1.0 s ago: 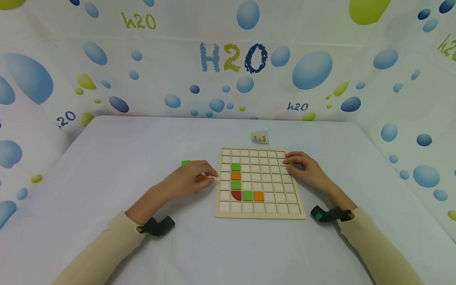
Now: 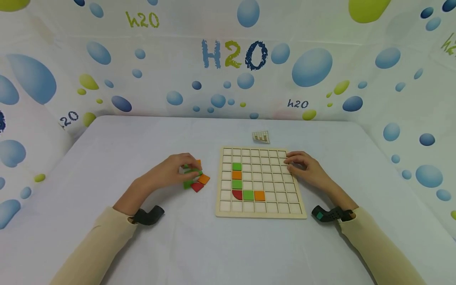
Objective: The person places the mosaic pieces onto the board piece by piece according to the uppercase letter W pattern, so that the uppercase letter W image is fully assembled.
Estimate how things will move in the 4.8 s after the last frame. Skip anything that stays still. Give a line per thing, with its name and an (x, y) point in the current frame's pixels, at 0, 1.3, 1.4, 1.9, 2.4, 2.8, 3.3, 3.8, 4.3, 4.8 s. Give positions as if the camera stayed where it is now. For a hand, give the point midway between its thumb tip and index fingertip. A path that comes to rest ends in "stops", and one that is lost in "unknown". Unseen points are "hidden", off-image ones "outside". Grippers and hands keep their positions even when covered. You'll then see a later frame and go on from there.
green square tile: hidden (188, 165) (188, 164) (193, 160) (197, 159) (204, 159) (210, 159) (220, 160) (232, 162) (241, 163)
left hand: (194, 175) (186, 167) (186, 166) (191, 162) (198, 161) (204, 162) (210, 162) (220, 163) (232, 165) (241, 166)
right hand: (281, 165) (277, 162) (277, 162) (277, 158) stops

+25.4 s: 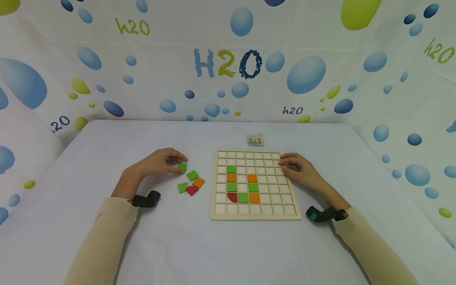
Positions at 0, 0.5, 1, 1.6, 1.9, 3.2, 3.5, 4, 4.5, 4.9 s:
green square tile: (182, 166) (183, 166) (183, 165) (185, 164) (188, 164) (201, 163) (204, 165) (212, 168) (218, 172) (223, 175)
left hand: (179, 167) (179, 167) (180, 167) (182, 165) (185, 165) (198, 166) (202, 167) (210, 171) (217, 174) (221, 178)

